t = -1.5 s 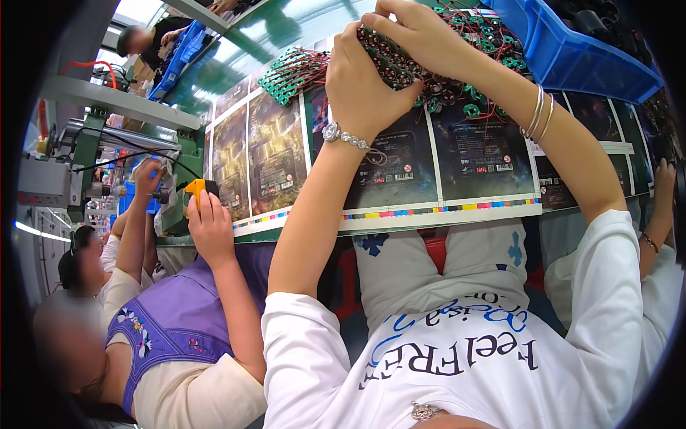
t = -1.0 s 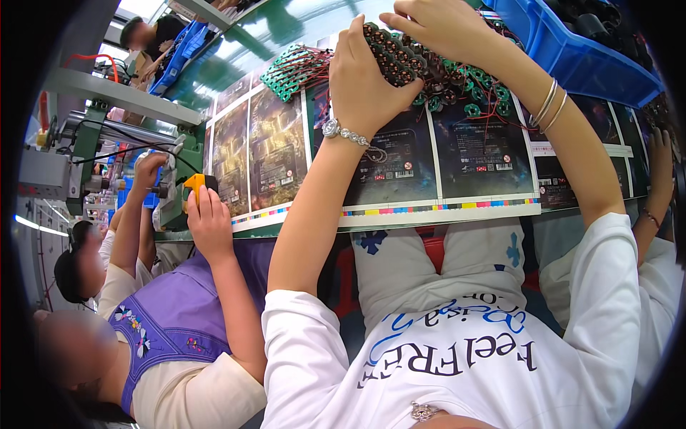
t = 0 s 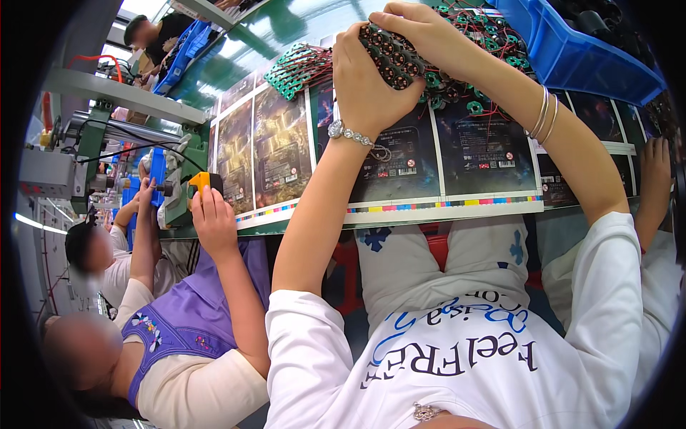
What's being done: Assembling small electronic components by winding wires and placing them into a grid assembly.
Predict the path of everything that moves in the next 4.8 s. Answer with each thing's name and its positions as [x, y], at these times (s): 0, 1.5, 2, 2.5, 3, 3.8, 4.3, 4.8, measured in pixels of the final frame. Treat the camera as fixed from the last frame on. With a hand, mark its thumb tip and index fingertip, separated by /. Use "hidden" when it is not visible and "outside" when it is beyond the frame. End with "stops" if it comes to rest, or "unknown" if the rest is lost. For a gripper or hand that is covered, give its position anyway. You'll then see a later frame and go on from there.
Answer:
left hand: [415, 74]/[367, 26] [426, 69]/[366, 19] [423, 60]/[351, 8] [426, 49]/[363, 8] [430, 52]/[367, 22] [348, 39]/[373, 44] [353, 35]/[371, 40] [359, 36]/[360, 30]
right hand: [370, 17]/[372, 35] [369, 11]/[359, 36] [379, 31]/[392, 10] [356, 28]/[376, 35] [362, 16]/[370, 31] [359, 38]/[366, 45] [365, 29]/[368, 44] [374, 24]/[366, 42]

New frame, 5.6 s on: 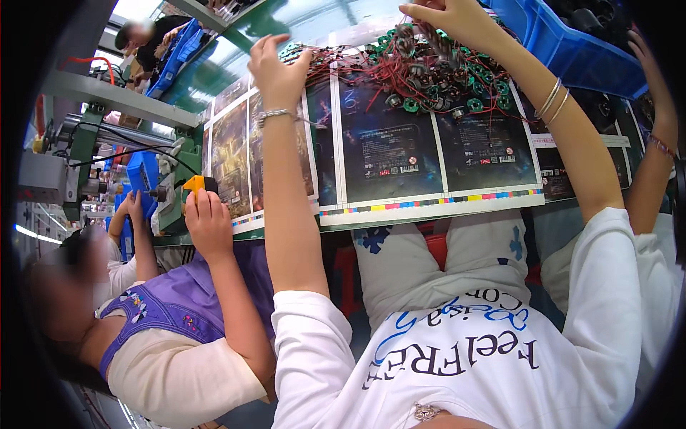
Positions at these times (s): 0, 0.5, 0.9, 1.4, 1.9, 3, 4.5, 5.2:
panel of round wired coil boards: [297, 62] [296, 78] [317, 68] [307, 51] [239, 50] [339, 174] [337, 180] [348, 171]
left hand: [312, 47]/[287, 34] [307, 98]/[278, 68] [329, 85]/[305, 55] [310, 50]/[282, 62] [175, 89]/[206, 66] [374, 165]/[299, 153] [306, 184]/[290, 165] [296, 187]/[308, 162]
right hand: [409, 4]/[415, 12] [401, 16]/[415, 19] [392, 19]/[401, 28] [391, 6]/[393, 24] [361, 37]/[368, 46] [346, 103]/[362, 131] [329, 162]/[324, 141] [337, 176]/[320, 146]

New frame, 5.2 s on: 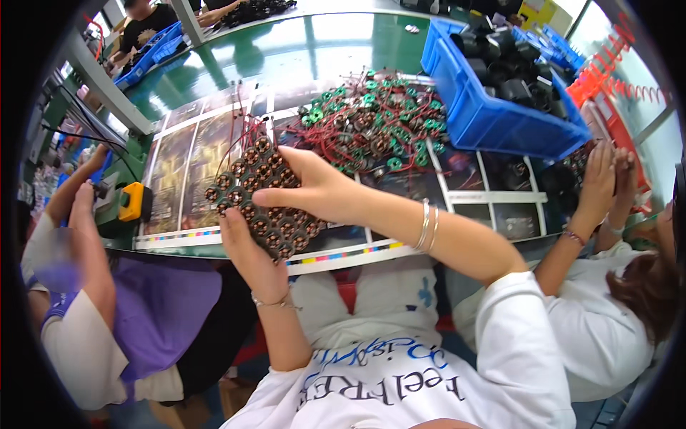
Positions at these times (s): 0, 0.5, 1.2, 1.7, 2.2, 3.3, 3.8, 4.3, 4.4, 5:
panel of round wired coil boards: [266, 198] [269, 192] [262, 196] [269, 191] [274, 197] [273, 180] [269, 174] [266, 177] [265, 176] [259, 175]
left hand: [224, 209]/[238, 190] [234, 203]/[239, 184] [235, 213]/[234, 195] [245, 208]/[249, 219] [242, 203]/[256, 209] [278, 188]/[249, 172] [289, 183]/[252, 170] [292, 184]/[232, 162] [294, 185]/[229, 160] [298, 176]/[237, 137]
right hand: [259, 205]/[251, 177] [262, 199]/[254, 165] [262, 233]/[251, 169] [265, 225]/[259, 168] [273, 217]/[261, 170] [271, 205]/[277, 156] [277, 199]/[278, 156] [279, 202]/[279, 153] [280, 199]/[282, 145] [274, 207]/[262, 165]

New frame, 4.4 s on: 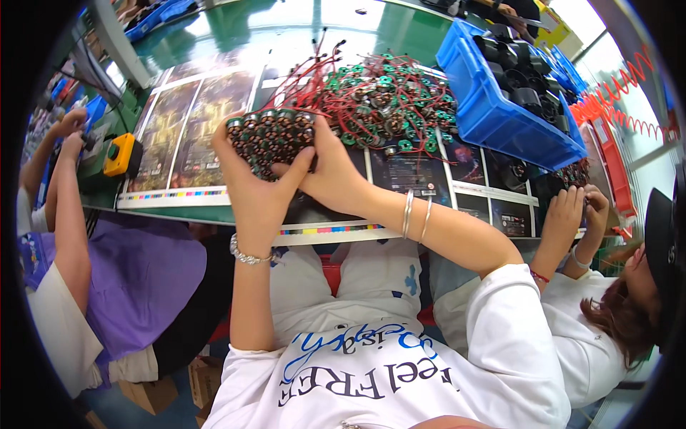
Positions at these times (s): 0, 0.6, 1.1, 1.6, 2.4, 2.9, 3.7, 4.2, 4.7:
left hand: [303, 153]/[238, 116] [308, 144]/[250, 93] [298, 139]/[241, 98] [288, 130]/[242, 98] [281, 129]/[243, 106] [276, 133]/[252, 101] [281, 140]/[248, 105] [278, 142]/[244, 109] [246, 137]/[243, 115]
right hand: [283, 167]/[294, 111] [274, 175]/[269, 129] [283, 172]/[278, 132] [282, 154]/[283, 123] [286, 146]/[285, 122] [284, 148]/[283, 124] [288, 149]/[282, 125] [293, 144]/[283, 129] [282, 157]/[278, 133]

